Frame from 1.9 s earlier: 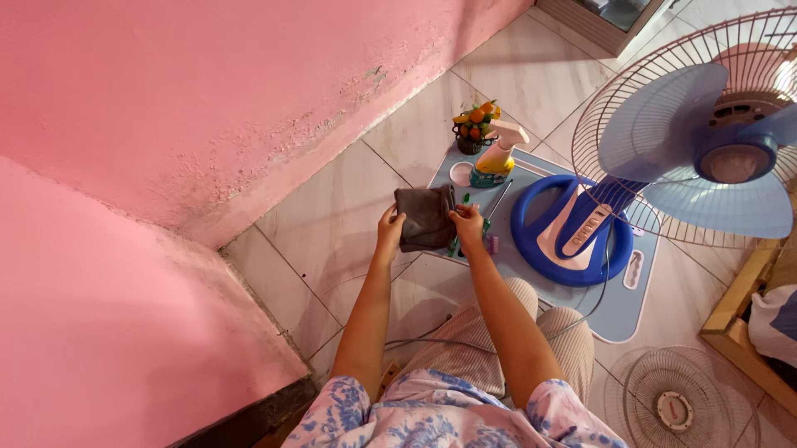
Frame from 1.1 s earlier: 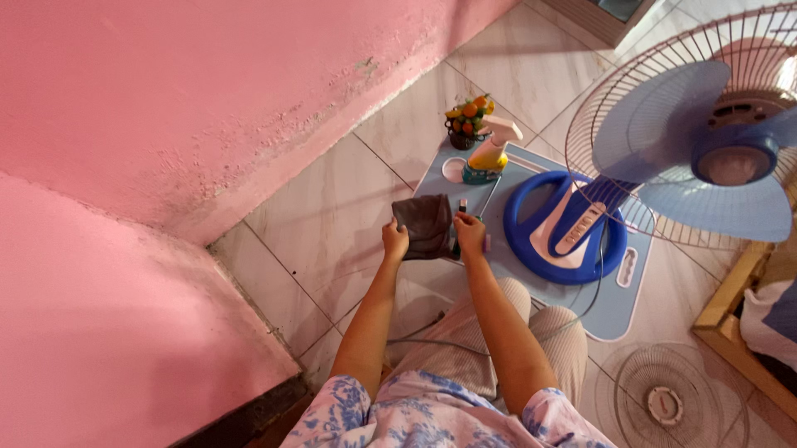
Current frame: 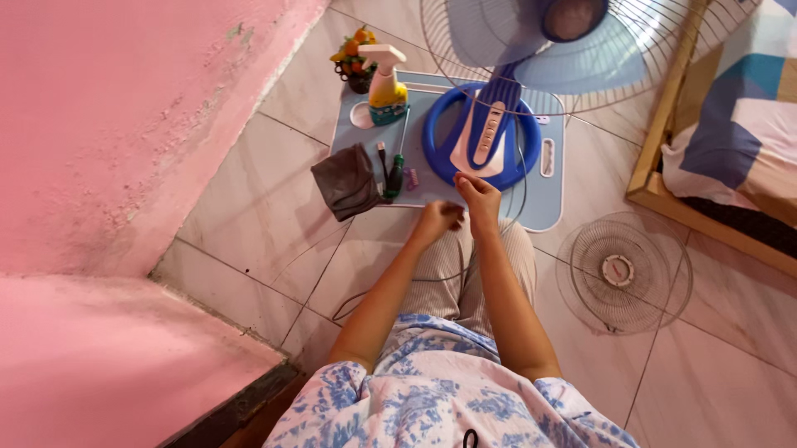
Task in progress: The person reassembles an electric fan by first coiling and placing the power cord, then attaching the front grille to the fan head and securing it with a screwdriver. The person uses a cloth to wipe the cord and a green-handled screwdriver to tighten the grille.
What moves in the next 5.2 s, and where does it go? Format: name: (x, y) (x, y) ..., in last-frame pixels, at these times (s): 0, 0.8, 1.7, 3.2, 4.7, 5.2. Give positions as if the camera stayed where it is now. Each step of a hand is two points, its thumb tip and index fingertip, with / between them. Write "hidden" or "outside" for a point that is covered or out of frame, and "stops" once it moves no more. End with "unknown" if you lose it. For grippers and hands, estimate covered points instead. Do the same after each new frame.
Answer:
gray power cord: (458, 249) (489, 208) (519, 170) (615, 120) (753, 153) (648, 170)
left hand: (458, 209)/(462, 212) (502, 211)/(493, 217) (480, 188)/(488, 192) (531, 162)/(541, 152) (511, 158)/(512, 154) (530, 120)/(532, 124)
right hand: (463, 179)/(460, 174) (502, 208)/(497, 208) (563, 171)/(553, 173) (688, 136)/(665, 132) (766, 147)/(757, 128) (672, 165)/(658, 148)

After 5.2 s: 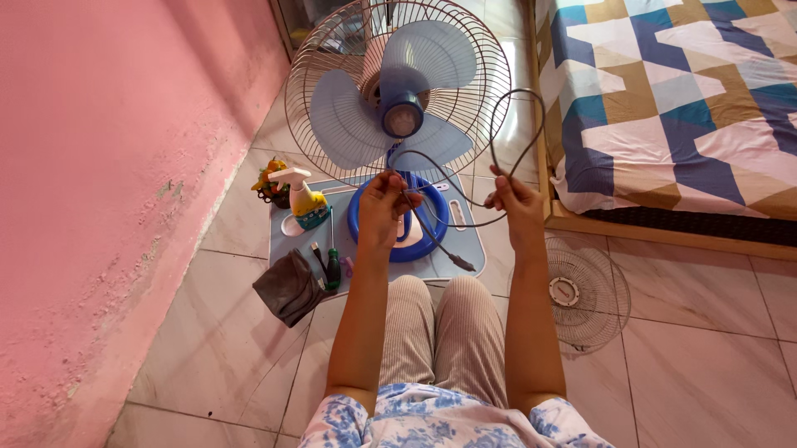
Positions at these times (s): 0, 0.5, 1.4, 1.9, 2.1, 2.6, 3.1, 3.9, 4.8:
gray power cord: (488, 187) (460, 189) (536, 171) (517, 203) (514, 209) (487, 214) (473, 206) (444, 197) (443, 207)
left hand: (394, 178)/(399, 180) (433, 155)/(427, 162) (448, 208)/(449, 215) (466, 220)/(444, 211) (480, 216)/(469, 203) (482, 215)/(486, 217) (469, 208)/(474, 213) (424, 200)/(427, 203) (423, 207)/(428, 208)
right hand: (499, 179)/(491, 171) (476, 207)/(454, 206) (537, 187)/(530, 172) (526, 206)/(520, 205) (525, 217)/(520, 218) (498, 229)/(496, 232) (467, 224)/(468, 229) (435, 200)/(433, 209) (428, 211)/(456, 210)

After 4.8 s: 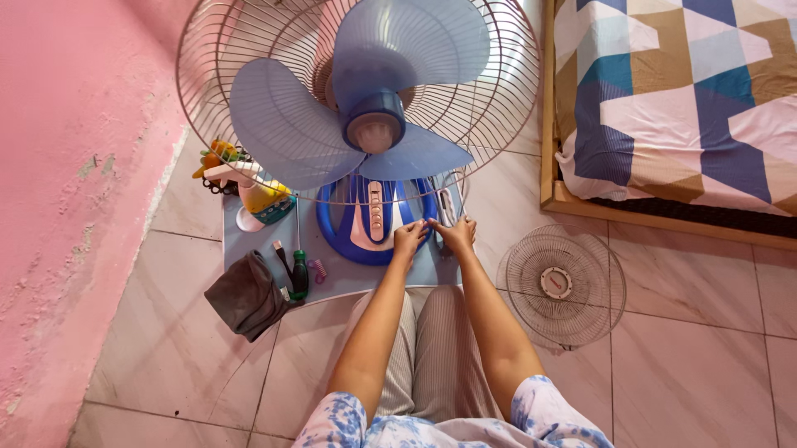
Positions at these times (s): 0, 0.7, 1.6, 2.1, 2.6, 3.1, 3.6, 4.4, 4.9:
gray power cord: (446, 214) (462, 230) (479, 240) (477, 232) (491, 245) (492, 236) stops
left hand: (422, 215)/(428, 214) (422, 222)/(417, 218) (424, 226)/(421, 223) (440, 236)/(433, 231) (434, 229)/(431, 228) (424, 222)/(427, 226) (442, 219)/(450, 223) (541, 232)/(545, 233) (600, 264)/(603, 267)
right hand: (427, 219)/(461, 216) (456, 227)/(465, 234) (447, 236)/(454, 239) (469, 242)/(485, 245) (470, 240)/(487, 237) (467, 244)/(472, 227) (487, 226)/(487, 219) (573, 243)/(570, 238) (652, 287)/(647, 281)

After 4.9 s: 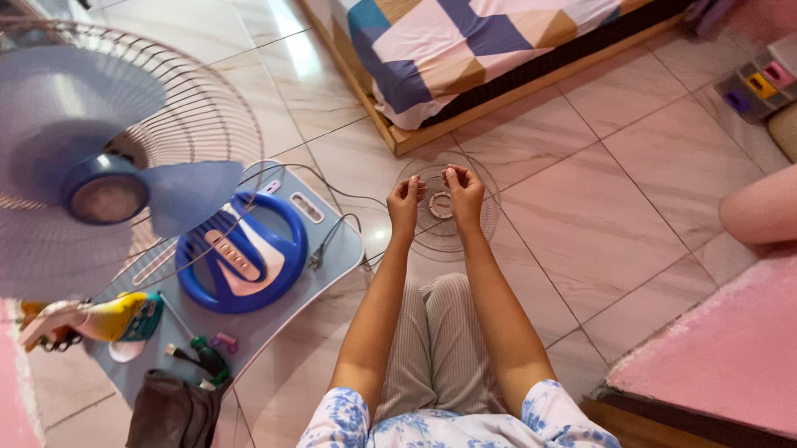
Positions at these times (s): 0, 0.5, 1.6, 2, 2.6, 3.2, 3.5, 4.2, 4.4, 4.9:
round wire front fan grille: (445, 205) (445, 205) (443, 203) (445, 204) (449, 197) (457, 131) (458, 103) (463, 52) (449, 37) (393, 28)
left hand: (413, 178)/(420, 179) (431, 174)/(436, 175) (402, 193)/(393, 187) (405, 215)/(390, 204) (402, 203)/(392, 194) (392, 175)/(378, 159) (387, 162)/(367, 147) (372, 149)/(351, 127) (354, 150)/(331, 127) (301, 175)/(270, 156)
right hand: (452, 170)/(448, 168) (486, 173)/(482, 176) (463, 192)/(471, 190) (476, 216)/(506, 209) (493, 214)/(505, 204) (522, 182)/(536, 163) (533, 173)/(548, 150) (563, 146)/(585, 117) (554, 136)/(577, 105) (510, 130)/(532, 97)

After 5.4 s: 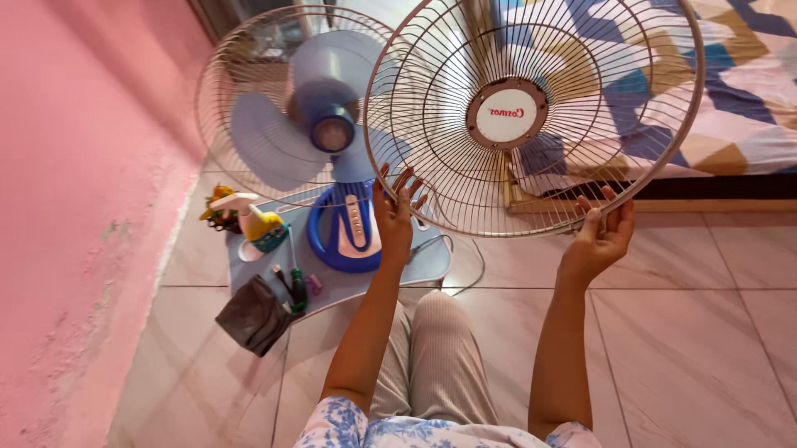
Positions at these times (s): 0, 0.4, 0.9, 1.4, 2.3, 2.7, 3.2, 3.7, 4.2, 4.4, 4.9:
round wire front fan grille: (526, 100) (460, 106) (391, 125) (338, 141) (342, 165) (387, 179) (416, 174) (403, 171) (354, 179) (309, 173) (342, 138)
left hand: (403, 189)/(388, 167) (348, 204)/(329, 181) (277, 219)/(283, 197) (237, 240)/(250, 219) (238, 247)/(256, 231) (263, 229)/(284, 218) (370, 259)/(340, 227) (459, 335)/(473, 302) (345, 372)/(332, 366) (256, 358)/(241, 338) (218, 262)/(210, 232)
right hand: (596, 211)/(628, 193) (541, 210)/(565, 189) (487, 208)/(510, 188) (446, 208)/(462, 184) (404, 219)/(404, 201) (357, 246)/(356, 225) (366, 231)/(369, 207) (383, 223)/(390, 196) (369, 221)/(382, 194) (374, 218)/(389, 193) (402, 202)/(423, 175)

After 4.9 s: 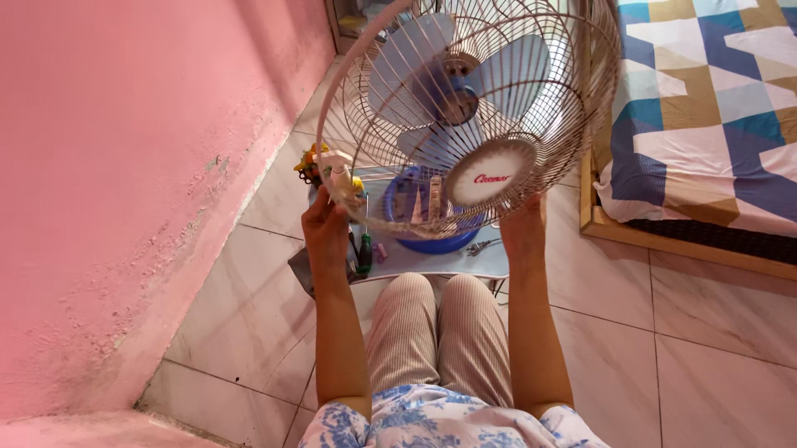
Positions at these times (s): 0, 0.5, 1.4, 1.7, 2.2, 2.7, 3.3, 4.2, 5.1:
round wire front fan grille: (473, 115) (472, 102) (474, 92) (473, 98) (467, 99) (458, 115) (460, 105) stops
left hand: (340, 206)/(335, 178) (375, 196)/(339, 154) (363, 160)/(340, 139) (387, 172)/(346, 145) (391, 187)/(351, 167) (392, 193)/(367, 171) (400, 186)/(370, 169) (402, 178)/(368, 163) (404, 186)/(361, 167)
right hand: (511, 189)/(534, 168) (528, 181)/(557, 160) (537, 169)/(575, 146) (545, 166)/(588, 144) (547, 169)/(576, 147) (539, 171)/(557, 152) (546, 154)/(562, 135) (544, 144)/(558, 130) (550, 143)/(566, 129)

